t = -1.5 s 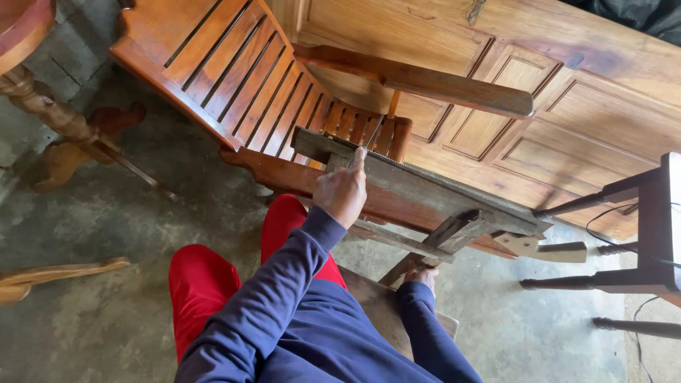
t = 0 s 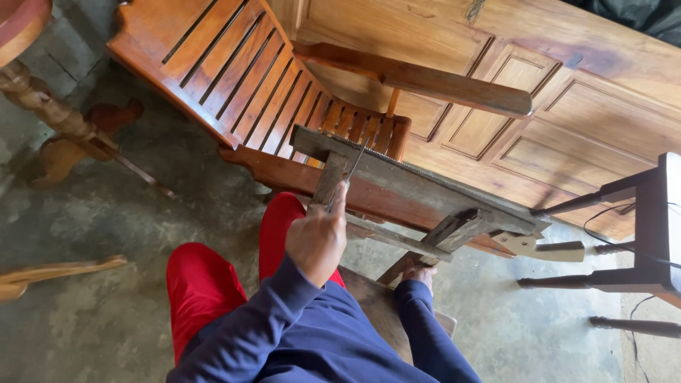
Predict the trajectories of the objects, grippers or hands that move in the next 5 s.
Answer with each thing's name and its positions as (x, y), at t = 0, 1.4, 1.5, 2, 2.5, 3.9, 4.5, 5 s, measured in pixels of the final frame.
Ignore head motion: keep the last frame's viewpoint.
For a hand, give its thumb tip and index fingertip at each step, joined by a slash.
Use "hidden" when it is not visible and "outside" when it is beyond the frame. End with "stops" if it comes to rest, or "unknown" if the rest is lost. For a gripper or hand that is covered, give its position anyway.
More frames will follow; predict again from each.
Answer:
thin metal file with gray handle: (349, 176) (333, 197) (326, 182) (342, 185) (353, 169) (329, 187) (343, 184) (344, 184)
left hand: (333, 215)/(338, 179) (318, 230)/(320, 197) (315, 227)/(317, 194) (330, 224)/(331, 188) (339, 205)/(341, 172) (320, 230)/(319, 194) (334, 223)/(332, 191) (335, 227)/(334, 190)

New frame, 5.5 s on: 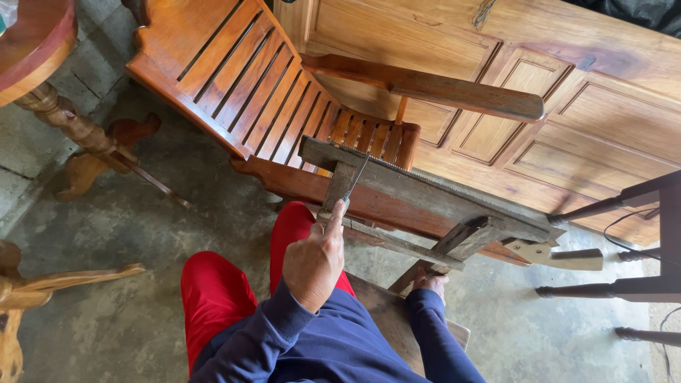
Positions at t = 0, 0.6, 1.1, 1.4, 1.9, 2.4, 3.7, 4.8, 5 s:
thin metal file with gray handle: (350, 191) (356, 194) (356, 195) (356, 196) (355, 189) (357, 190) (358, 191) (363, 181) (367, 166)
left hand: (341, 234)/(340, 198) (342, 239)/(346, 201) (344, 238)/(346, 200) (343, 239)/(345, 201) (348, 234)/(346, 196) (347, 233)/(346, 198) (347, 233)/(347, 198) (348, 222)/(352, 184) (357, 202)/(357, 168)

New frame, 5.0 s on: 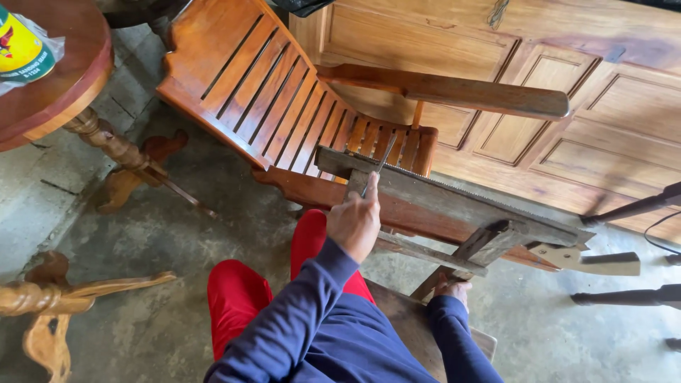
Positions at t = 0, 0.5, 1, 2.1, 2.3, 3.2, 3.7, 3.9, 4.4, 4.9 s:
thin metal file with gray handle: (380, 168) (373, 186) (383, 164) (377, 175) (384, 157) (371, 181) (370, 183) (379, 167) (362, 187) (366, 191)
left hand: (370, 204)/(369, 170) (360, 225)/(362, 187) (375, 195)/(374, 166) (369, 209)/(367, 179) (374, 190)/(374, 158) (359, 214)/(359, 182) (360, 221)/(359, 188) (370, 199)/(370, 168) (354, 219)/(351, 190) (356, 221)/(357, 195)

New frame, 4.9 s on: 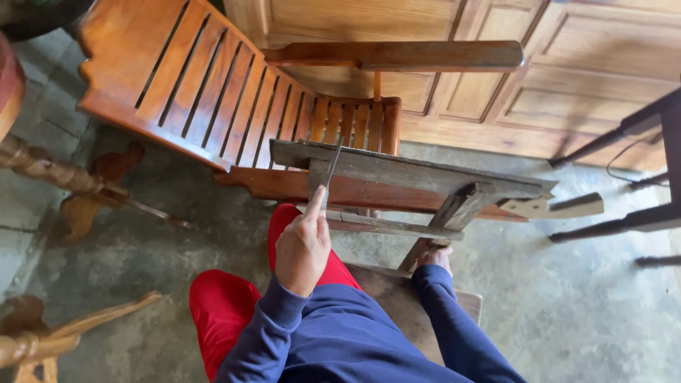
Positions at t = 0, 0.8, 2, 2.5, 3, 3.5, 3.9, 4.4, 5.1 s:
thin metal file with gray handle: (328, 180) (335, 168) (337, 160) (339, 156) (339, 152) (341, 148) (339, 150) (336, 155) (318, 186)
left hand: (324, 213)/(320, 186) (330, 198)/(328, 172) (333, 192)/(328, 163) (336, 183)/(331, 156) (337, 178)/(332, 153) (339, 178)/(334, 151) (337, 180)/(331, 154) (335, 185)/(328, 159) (309, 214)/(308, 189)

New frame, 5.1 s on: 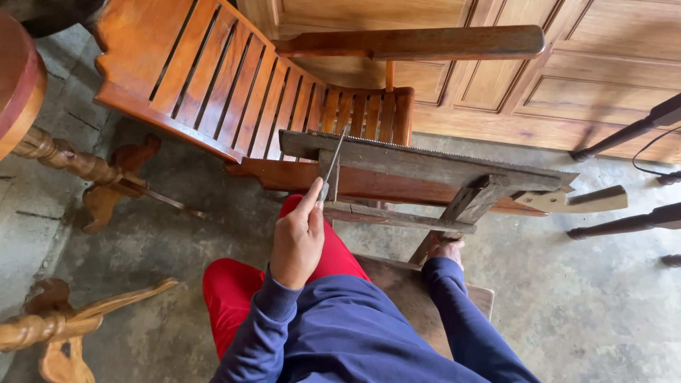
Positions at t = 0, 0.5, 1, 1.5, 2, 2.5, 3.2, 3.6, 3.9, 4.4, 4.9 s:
thin metal file with gray handle: (328, 176) (339, 176) (341, 168) (344, 160) (341, 165) (340, 174) (339, 174) (343, 163) (351, 140) stops
left hand: (319, 203)/(318, 179) (332, 209)/(329, 180) (337, 201)/(334, 174) (342, 193)/(336, 165) (338, 199)/(332, 168) (333, 205)/(332, 179) (333, 203)/(331, 175) (341, 191)/(336, 164) (349, 168)/(343, 144) stops

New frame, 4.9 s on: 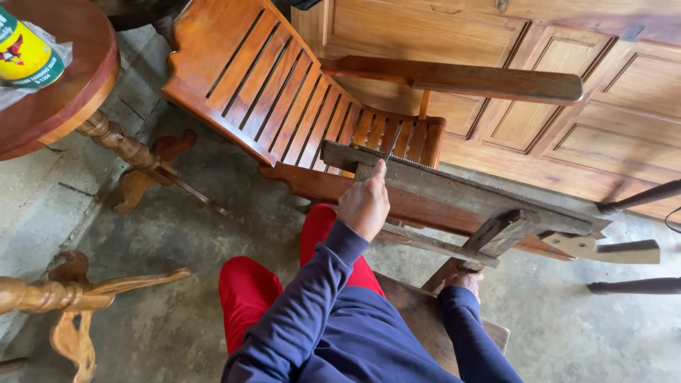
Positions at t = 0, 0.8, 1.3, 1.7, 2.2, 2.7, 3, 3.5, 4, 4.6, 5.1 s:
thin metal file with gray handle: (387, 156) (381, 169) (375, 180) (386, 165) (384, 164) (393, 154) (359, 202) (373, 185) (377, 183) (384, 168) (389, 156)
left hand: (382, 184)/(379, 160) (376, 198)/(373, 172) (368, 205)/(367, 181) (376, 196)/(373, 170) (375, 191)/(372, 167) (386, 182)/(383, 158) (348, 232)/(351, 207) (365, 213)/(365, 189) (366, 218)/(364, 188) (376, 196)/(373, 173) (383, 186)/(380, 160)

